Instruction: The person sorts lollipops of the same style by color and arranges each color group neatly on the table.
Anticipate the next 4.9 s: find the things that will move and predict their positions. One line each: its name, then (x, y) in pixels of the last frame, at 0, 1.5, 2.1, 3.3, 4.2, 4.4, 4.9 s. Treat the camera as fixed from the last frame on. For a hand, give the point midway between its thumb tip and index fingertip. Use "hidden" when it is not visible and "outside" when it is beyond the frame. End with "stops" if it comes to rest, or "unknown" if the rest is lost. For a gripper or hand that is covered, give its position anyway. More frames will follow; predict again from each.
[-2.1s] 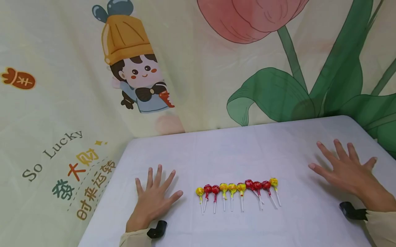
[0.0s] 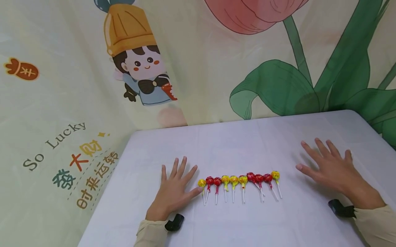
yellow lollipop: (277, 180) (277, 180) (277, 180) (278, 180) (280, 176) (280, 172) (275, 161)
right hand: (287, 154) (271, 165) (265, 169) (261, 173) (265, 169) (264, 165) (260, 155)

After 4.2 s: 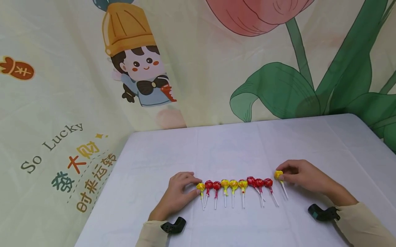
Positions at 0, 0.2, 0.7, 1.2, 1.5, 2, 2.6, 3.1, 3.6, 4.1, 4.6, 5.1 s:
yellow lollipop: (281, 180) (280, 176) (276, 165) (272, 159) (266, 155) (258, 151) (252, 147) (248, 145) stops
right hand: (265, 173) (264, 169) (261, 158) (256, 152) (252, 149) (243, 146) (238, 142) stops

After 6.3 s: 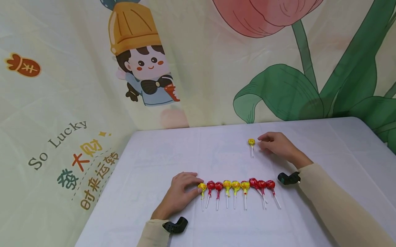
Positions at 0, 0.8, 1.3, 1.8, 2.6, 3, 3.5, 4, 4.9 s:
yellow lollipop: (202, 191) (200, 189) (200, 185) (200, 179) (208, 170) (213, 164) (221, 157) (223, 154) (230, 148)
left hand: (193, 184) (191, 181) (190, 177) (190, 171) (197, 163) (201, 157) (210, 151) (211, 147) (219, 141)
right hand: (247, 141) (243, 156) (241, 163) (236, 171) (233, 179) (233, 180) stops

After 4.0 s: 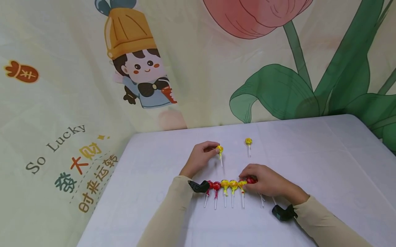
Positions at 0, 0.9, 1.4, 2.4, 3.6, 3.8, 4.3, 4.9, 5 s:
yellow lollipop: (220, 154) (227, 148) (234, 146) (242, 143) stops
left hand: (209, 147) (216, 141) (222, 139) (230, 137) stops

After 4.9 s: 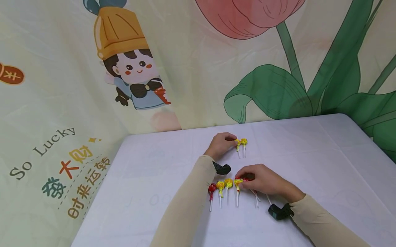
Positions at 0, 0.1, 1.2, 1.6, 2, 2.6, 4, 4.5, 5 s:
yellow lollipop: (238, 187) (238, 187) (238, 185) (238, 183) (238, 179) (240, 174) (249, 167) (251, 165) (253, 161)
left hand: (226, 141) (226, 141) (219, 138) (216, 139) (213, 144) (208, 155) (210, 181) stops
right hand: (226, 181) (226, 181) (226, 178) (226, 177) (226, 172) (229, 167) (238, 160) (239, 159) (241, 155)

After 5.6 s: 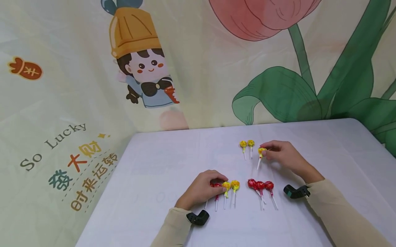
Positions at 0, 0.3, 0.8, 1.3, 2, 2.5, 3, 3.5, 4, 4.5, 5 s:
yellow lollipop: (260, 156) (260, 153) (261, 149) (260, 147) stops
right hand: (248, 149) (248, 147) (249, 143) stops

